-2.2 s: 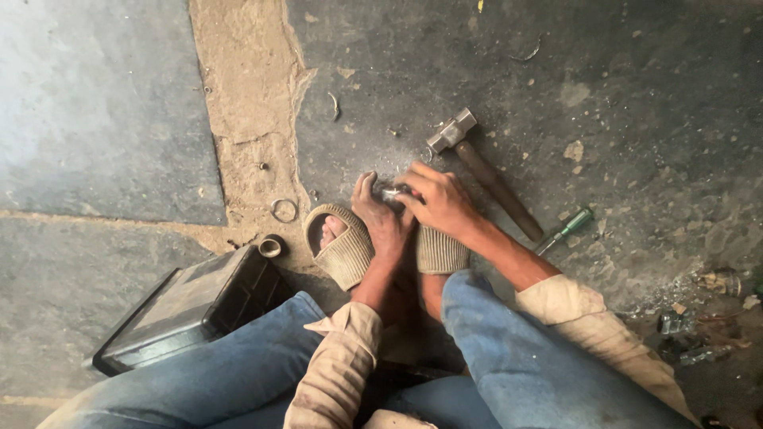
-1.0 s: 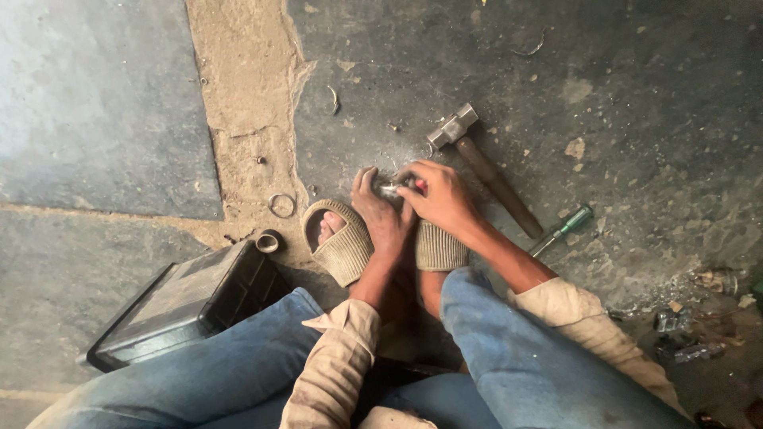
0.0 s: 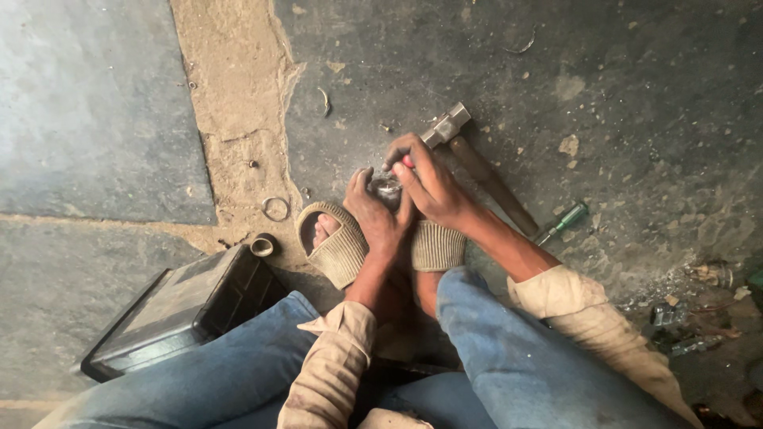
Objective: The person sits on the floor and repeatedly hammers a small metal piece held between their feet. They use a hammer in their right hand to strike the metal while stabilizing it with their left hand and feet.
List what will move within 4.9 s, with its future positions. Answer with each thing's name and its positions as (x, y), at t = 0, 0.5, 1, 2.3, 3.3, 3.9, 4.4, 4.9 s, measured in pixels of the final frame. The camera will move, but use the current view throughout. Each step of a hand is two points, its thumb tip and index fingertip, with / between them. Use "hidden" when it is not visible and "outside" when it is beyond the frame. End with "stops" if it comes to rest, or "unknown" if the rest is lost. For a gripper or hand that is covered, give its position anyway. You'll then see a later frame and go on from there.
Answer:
steel hammer with wooden handle: (473, 162) (473, 162) (473, 162) (467, 160) (463, 190) (459, 188) stops
red-handled screwdriver: (403, 163) (392, 159) (388, 173) (406, 162) (365, 174) (380, 176) stops
left hand: (406, 186)/(366, 167) (394, 176)/(379, 155) (393, 182)/(384, 164) (405, 167)/(397, 147) (379, 180)/(375, 169) (389, 185)/(388, 170) stops
right hand: (399, 167)/(392, 157) (383, 163)/(378, 149) (466, 173)/(495, 146) (460, 184)/(484, 169) (458, 209)/(477, 207) (456, 208)/(472, 203) (449, 211)/(466, 205) (450, 209)/(466, 200)

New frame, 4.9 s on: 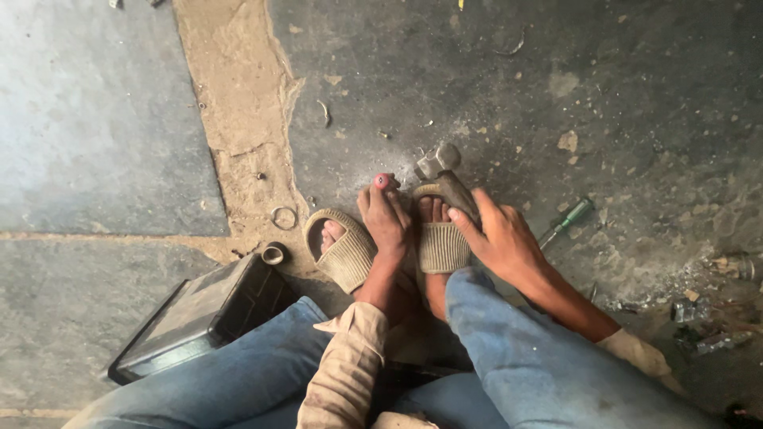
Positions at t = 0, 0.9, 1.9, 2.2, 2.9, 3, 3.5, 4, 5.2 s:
steel hammer with wooden handle: (458, 194) (455, 188) (445, 173) (494, 175) (470, 174) stops
red-handled screwdriver: (385, 181) (400, 176) (406, 165) (408, 167) (402, 171) (409, 158) (413, 163) (408, 176) (406, 183)
left hand: (391, 192)/(388, 176) (404, 182)/(400, 167) (411, 170)/(401, 154) (410, 175)/(401, 159) (412, 182)/(392, 161) (417, 180)/(385, 162) (416, 179)/(376, 163) (415, 187)/(372, 169) (408, 185)/(399, 171)
right hand: (454, 212)/(470, 203) (453, 216)/(470, 188) (449, 198)/(474, 182) (465, 196)/(481, 183) (403, 179)/(404, 140) (407, 164)/(407, 135) (417, 165)/(418, 134) (409, 182)/(410, 153) (458, 176)/(467, 172)

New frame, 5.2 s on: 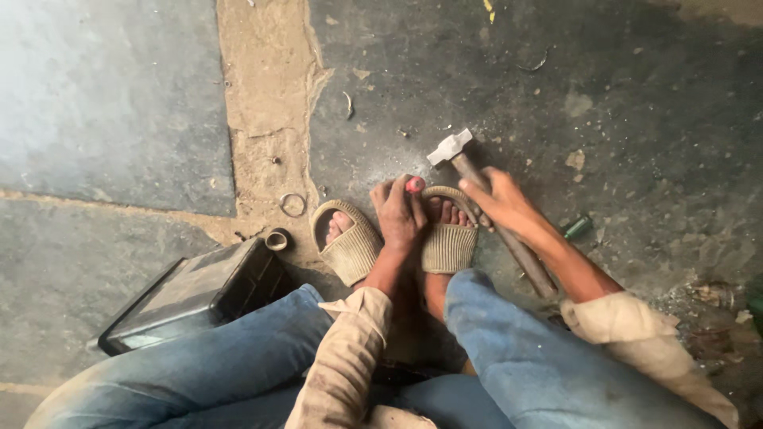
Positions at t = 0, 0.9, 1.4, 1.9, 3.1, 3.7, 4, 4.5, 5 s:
steel hammer with wooden handle: (475, 181) (454, 198) (500, 200) (489, 177) (466, 189) stops
red-handled screwdriver: (414, 186) (424, 185) (414, 179) (413, 182) (420, 179) (440, 169) (454, 178) (552, 163) (562, 154)
small shiny metal piece: hidden hidden hidden hidden (406, 203) (371, 186) (356, 182) (330, 126) (352, 135)
left hand: (415, 189)/(408, 174) (426, 186)/(418, 169) (415, 181)/(406, 165) (417, 184)/(410, 170) (421, 193)/(389, 179) (396, 184)/(348, 162) (378, 175)/(326, 155) (355, 97)/(271, 118) (375, 125)/(308, 110)
right hand: (465, 185)/(473, 182) (451, 211)/(474, 191) (498, 223)/(511, 201) (482, 185)/(505, 171) (426, 180)/(425, 159) (459, 170)/(463, 151) (465, 176)/(472, 160) (591, 171)/(602, 149) (603, 147)/(607, 133)

